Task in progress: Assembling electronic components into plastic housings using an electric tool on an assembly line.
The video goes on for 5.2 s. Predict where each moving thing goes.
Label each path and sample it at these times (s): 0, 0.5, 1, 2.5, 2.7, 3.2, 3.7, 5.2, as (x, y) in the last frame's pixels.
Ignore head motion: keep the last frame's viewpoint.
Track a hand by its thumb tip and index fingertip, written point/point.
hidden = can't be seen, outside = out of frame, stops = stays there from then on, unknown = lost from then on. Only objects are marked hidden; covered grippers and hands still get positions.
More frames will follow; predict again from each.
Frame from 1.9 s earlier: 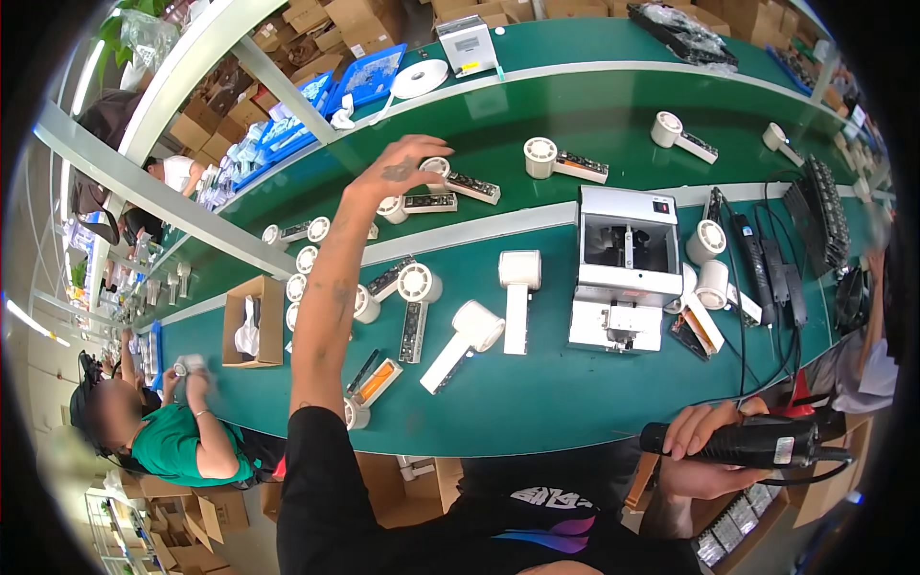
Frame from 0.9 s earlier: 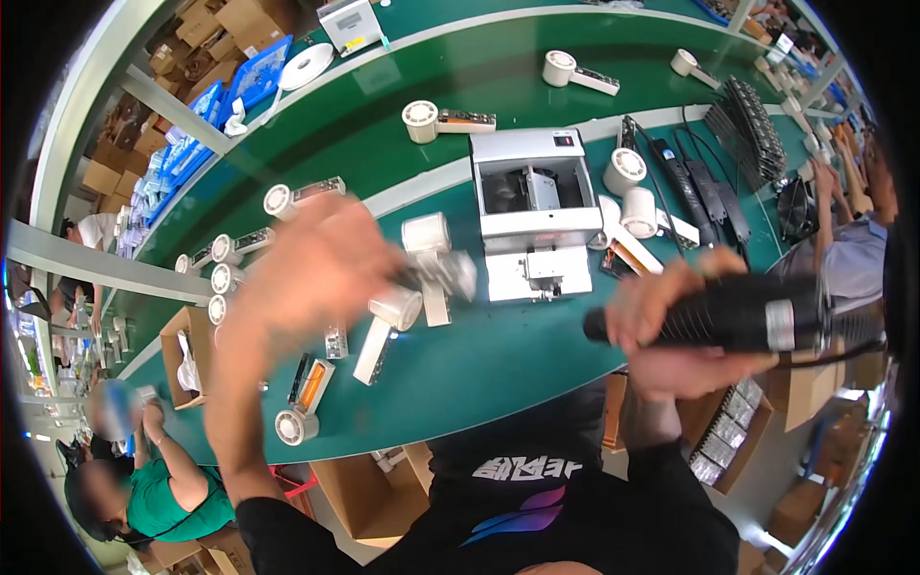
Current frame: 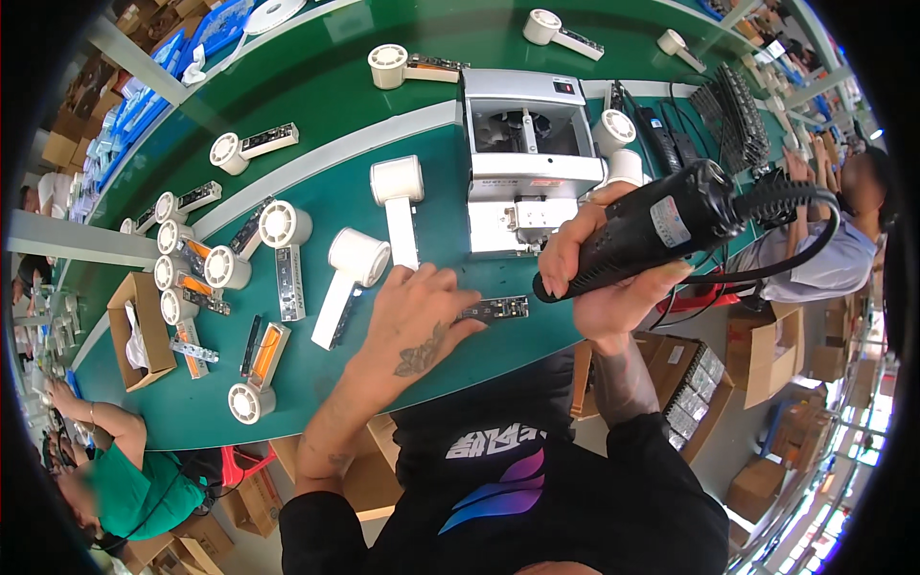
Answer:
black electric screwdriver: (643, 230) (649, 255) (644, 259) (649, 257) (701, 284) (690, 169) (665, 253) (727, 259)
left hand: (478, 328)/(474, 300) (476, 328)/(475, 302) (476, 328)/(474, 302) (474, 327)/(469, 309) (475, 328)/(469, 310) (482, 327)/(471, 309) (480, 324)/(468, 310) (496, 321)/(485, 306)
right hand: (700, 283)/(589, 188) (701, 311)/(594, 202) (699, 315)/(597, 220) (717, 301)/(607, 208) (755, 364)/(718, 215) (779, 259)/(640, 87) (740, 304)/(623, 180) (783, 331)/(671, 162)

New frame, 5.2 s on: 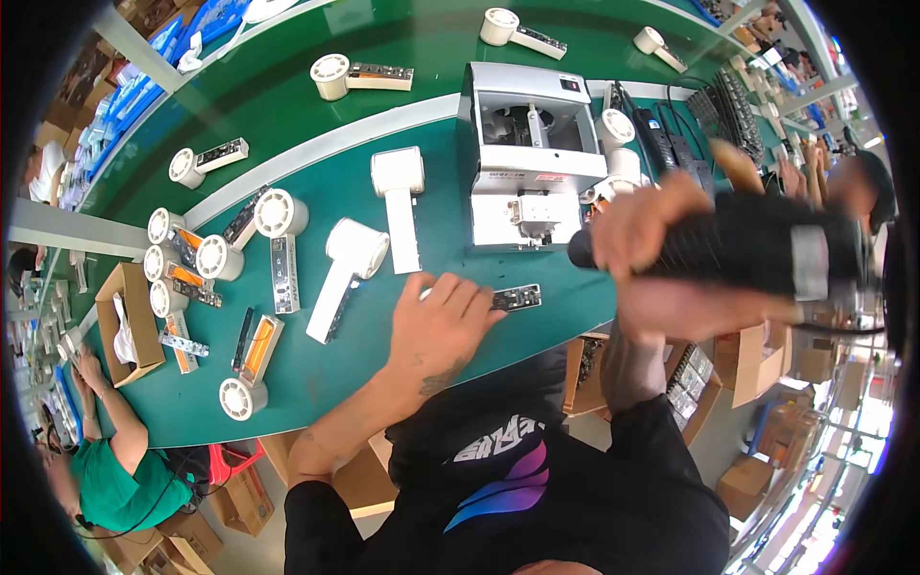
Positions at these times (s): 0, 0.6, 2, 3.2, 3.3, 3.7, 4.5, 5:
black electric screwdriver: (726, 250) (588, 206) (637, 215) (705, 302) (666, 284) (656, 310) (702, 282) (630, 160)
white handheld fan housing: (482, 299) (466, 306) (477, 302) (258, 201) (218, 145) (226, 145) stops
white handheld fan housing: (354, 76) (354, 76) (354, 76) (354, 76) (354, 76) (354, 76) (356, 63) (471, 287)
left hand: (492, 314)/(481, 300) (472, 333)/(462, 257) (466, 323)/(472, 254) (299, 224)/(296, 185) (246, 177)/(241, 140) (309, 96)/(308, 65) (344, 109)/(346, 81) (460, 312)/(458, 311)
right hand: (779, 319)/(674, 159) (672, 275)/(511, 157) (723, 259)/(572, 157) (769, 325)/(726, 251) (738, 307)/(673, 244) (704, 332)/(642, 276) (751, 297)/(690, 253) (690, 219)/(570, 136)

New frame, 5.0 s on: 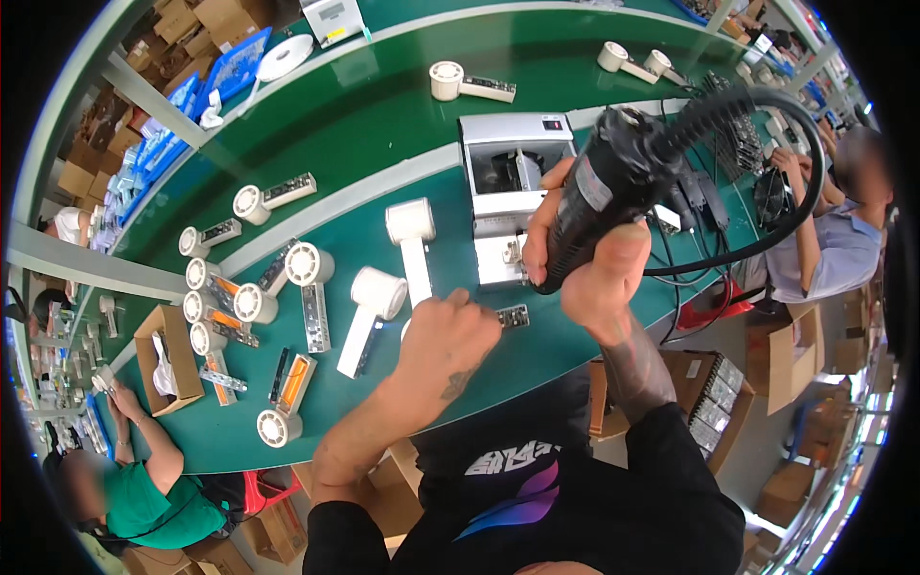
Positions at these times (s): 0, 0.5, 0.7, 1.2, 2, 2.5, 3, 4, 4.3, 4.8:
black electric screwdriver: (597, 194) (633, 245) (612, 243) (630, 312) (599, 297) (686, 118) (607, 164) (636, 251) (632, 248) (632, 283)
white handheld fan housing: (477, 321) (479, 329) (477, 330) (479, 332) (450, 358) (481, 319) stops
left hand: (475, 344)/(472, 343) (484, 338)/(477, 345) (485, 340)/(478, 347) (480, 346)/(481, 340) (446, 378)/(459, 354) (488, 342)/(488, 323) (491, 334)/(489, 312) (491, 335)/(491, 311) (491, 337)/(491, 312) (484, 331)/(484, 322)
right hand: (644, 243)/(550, 176) (703, 283)/(585, 212) (673, 281)/(574, 221) (685, 348)/(574, 275) (652, 338)/(596, 263) (779, 166)/(687, 90) (674, 207)/(551, 147) (709, 283)/(595, 211) (701, 280)/(590, 213) (692, 328)/(590, 254)

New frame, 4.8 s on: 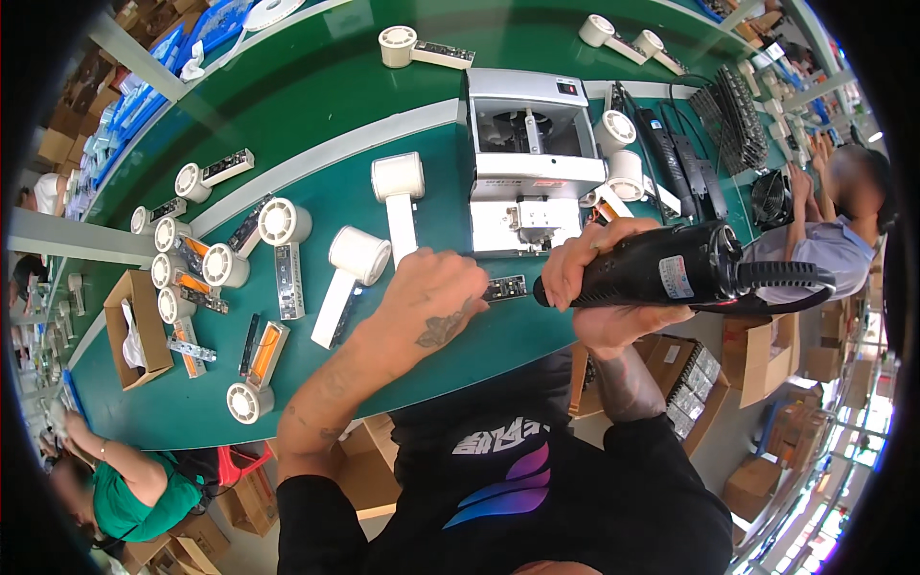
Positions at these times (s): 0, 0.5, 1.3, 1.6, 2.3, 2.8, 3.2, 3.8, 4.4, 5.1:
black electric screwdriver: (647, 269) (636, 161) (564, 194) (568, 193) (731, 226) (645, 204) (586, 215) (605, 315) (645, 324) (672, 152)
white handheld fan housing: (470, 290) (479, 297) (462, 304) (463, 303) (475, 300) (485, 297) (480, 298) (473, 299) (300, 120) (265, 134)
white handheld fan housing: (420, 50) (420, 50) (420, 50) (420, 50) (420, 50) (420, 50) (420, 50) (420, 50) (420, 50) (310, 202)
left hand: (472, 305)/(474, 295) (481, 325)/(482, 297) (436, 334)/(442, 289) (435, 333)/(440, 289) (446, 324)/(443, 291) (457, 327)/(458, 289) (455, 326)/(453, 298) (452, 322)/(446, 295) (302, 128)/(281, 96) (293, 248)/(282, 178)
right hand: (708, 324)/(602, 232) (704, 221)/(564, 131) (645, 249)/(491, 161) (646, 251)/(497, 165) (787, 283)/(674, 133) (727, 264)/(561, 149) (662, 270)/(518, 181) (630, 369)/(526, 276) (663, 353)/(613, 262) (713, 223)/(602, 103)

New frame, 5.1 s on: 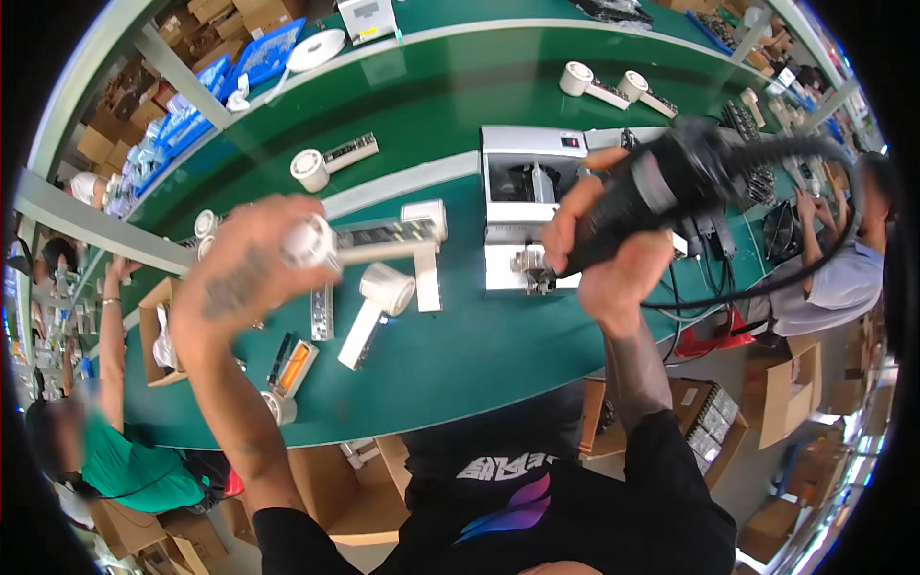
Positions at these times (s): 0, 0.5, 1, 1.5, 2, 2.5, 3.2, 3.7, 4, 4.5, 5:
black electric screwdriver: (643, 194) (701, 294) (616, 252) (620, 282) (668, 277) (639, 281) (621, 323) (610, 224) (574, 252) (567, 282) (633, 194)
white handheld fan housing: (345, 239) (469, 346) (481, 342) (484, 342) (483, 337) (484, 339) (484, 340) (492, 342) stops
left hand: (328, 276)/(321, 216) (457, 369)/(452, 330) (490, 353)/(488, 337) (488, 352)/(488, 336) (491, 356)/(492, 333) (491, 356)/(492, 332) (493, 357)/(493, 331) (490, 372)/(486, 317) (475, 376)/(464, 312) stops
right hand: (668, 252)/(590, 155) (743, 374)/(669, 204) (647, 304)/(573, 223) (642, 330)/(580, 253) (718, 326)/(610, 211) (683, 326)/(595, 226) (657, 365)/(584, 285) (640, 278)/(559, 194) (601, 310)/(517, 223) (571, 345)/(506, 261) (680, 250)/(594, 147)

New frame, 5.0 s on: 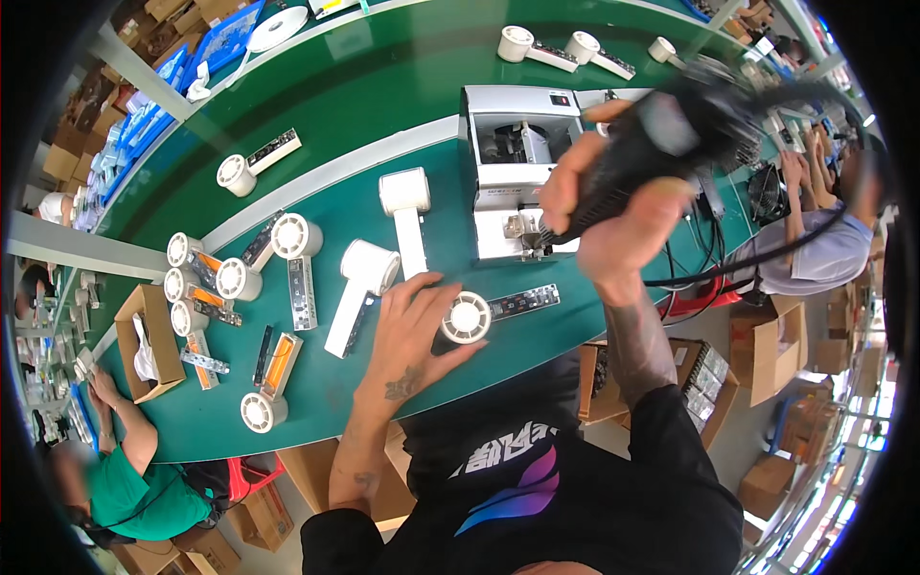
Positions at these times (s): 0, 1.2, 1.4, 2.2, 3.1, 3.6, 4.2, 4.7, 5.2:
black electric screwdriver: (650, 151) (602, 355) (718, 339) (644, 362) (647, 379) (657, 326) (628, 172) (648, 222) (647, 230)
white handheld fan housing: (494, 310) (487, 318) (398, 272) (317, 127) stops
white handheld fan housing: (359, 290) (359, 290) (359, 290) (357, 290) (444, 77) (419, 80) stops
white handheld fan housing: (533, 49) (533, 49) (533, 49) (533, 49) (533, 49) outside (482, 315) (482, 306) (482, 306)
left hand: (474, 341)/(458, 290) (480, 341)/(469, 295) (391, 293)/(358, 245) (369, 308)/(346, 293) (487, 50)/(471, 47) (489, 29)/(509, 24) (466, 337)/(498, 311) (474, 332)/(501, 306) (473, 332)/(500, 307)
right hand: (710, 209)/(599, 103) (611, 417)/(549, 308) (769, 379)/(740, 286) (647, 409)/(604, 319) (621, 406)/(622, 342) (672, 368)/(621, 310) (651, 240)/(572, 140) (689, 268)/(609, 171) (693, 274)/(585, 248)

